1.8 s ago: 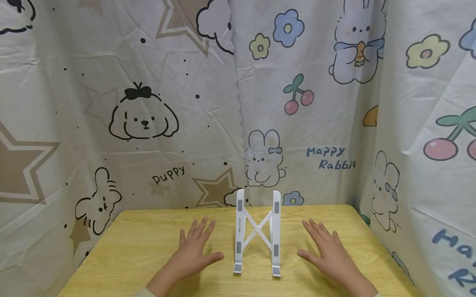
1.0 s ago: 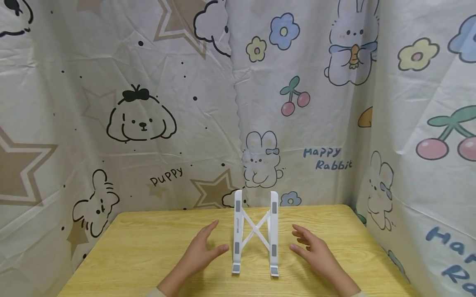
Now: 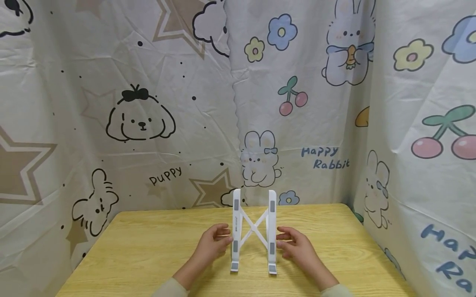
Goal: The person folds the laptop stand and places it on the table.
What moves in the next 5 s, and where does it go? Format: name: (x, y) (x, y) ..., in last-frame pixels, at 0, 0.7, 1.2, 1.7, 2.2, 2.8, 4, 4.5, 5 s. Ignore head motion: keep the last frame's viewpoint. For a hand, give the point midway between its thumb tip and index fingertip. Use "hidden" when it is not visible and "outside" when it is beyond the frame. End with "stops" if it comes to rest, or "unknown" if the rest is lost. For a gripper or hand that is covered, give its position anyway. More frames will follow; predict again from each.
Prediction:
left hand: (231, 229) (234, 232) (232, 237) (232, 240) (233, 241) (235, 240) (242, 239) (244, 239) (246, 238)
right hand: (275, 232) (272, 233) (270, 236) (270, 240) (269, 240) (268, 240) (266, 239) (263, 239) (261, 239)

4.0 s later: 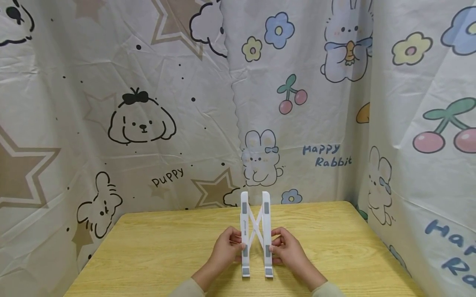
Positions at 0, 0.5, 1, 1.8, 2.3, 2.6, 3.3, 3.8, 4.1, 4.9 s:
white folding laptop stand: (256, 230) (256, 230) (256, 231) (257, 232) (257, 232) (257, 233) (261, 232) (268, 233) (267, 232) (273, 234)
left hand: (244, 239) (246, 239) (248, 237) (252, 238) (252, 249) (253, 259) (253, 258) (252, 258) (258, 265) (256, 262)
right hand: (268, 239) (266, 239) (263, 238) (261, 239) (269, 217) (264, 192) (265, 196) (278, 199) (275, 197) (286, 203)

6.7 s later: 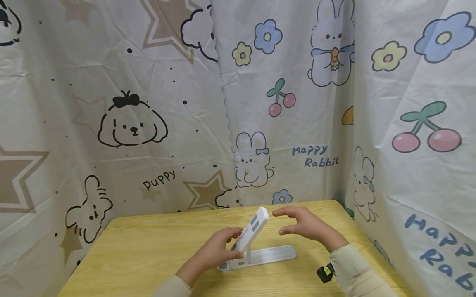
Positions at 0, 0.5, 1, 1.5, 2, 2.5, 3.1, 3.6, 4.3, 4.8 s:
white folding laptop stand: (248, 236) (248, 244) (248, 245) (247, 243) (249, 241) (251, 242) (251, 242) (249, 242) (242, 243) (239, 243)
left hand: (244, 238) (262, 214) (264, 212) (263, 210) (261, 209) (260, 209) (259, 211) (256, 214) (245, 218) (240, 218)
right hand: (273, 220) (281, 240) (285, 248) (287, 255) (287, 262) (284, 265) (283, 263) (277, 269) (264, 274) (256, 279)

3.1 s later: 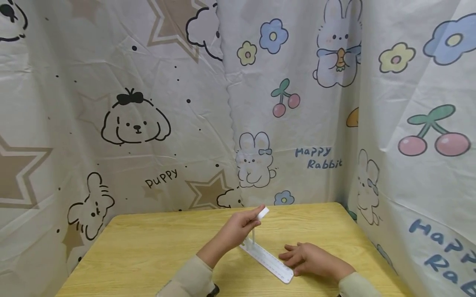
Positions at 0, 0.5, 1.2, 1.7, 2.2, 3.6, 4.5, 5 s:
white folding laptop stand: (253, 243) (251, 243) (244, 244) (240, 244) stops
left hand: (262, 212) (258, 214) (247, 218) (242, 218) (239, 220) (230, 220) (232, 244) (232, 247)
right hand: (284, 264) (279, 271) (266, 275) (258, 280) (254, 281) (248, 264) (241, 242) (241, 246)

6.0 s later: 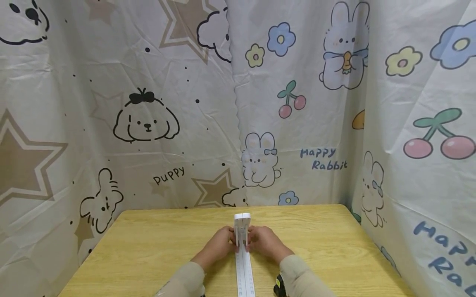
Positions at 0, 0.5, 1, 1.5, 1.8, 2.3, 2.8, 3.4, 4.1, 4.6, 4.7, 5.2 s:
white folding laptop stand: (242, 243) (243, 244) (243, 245) (243, 245) (242, 245) (243, 246) (243, 248) (243, 248) (244, 252) (244, 257) stops
left hand: (238, 245) (237, 241) (237, 235) (237, 229) (239, 227) (240, 225) (240, 230) (240, 238) (240, 245) (240, 251) stops
right hand: (247, 244) (245, 240) (244, 236) (244, 233) (243, 229) (243, 225) (244, 230) (246, 238) (246, 247) (247, 253) (247, 254) (246, 257)

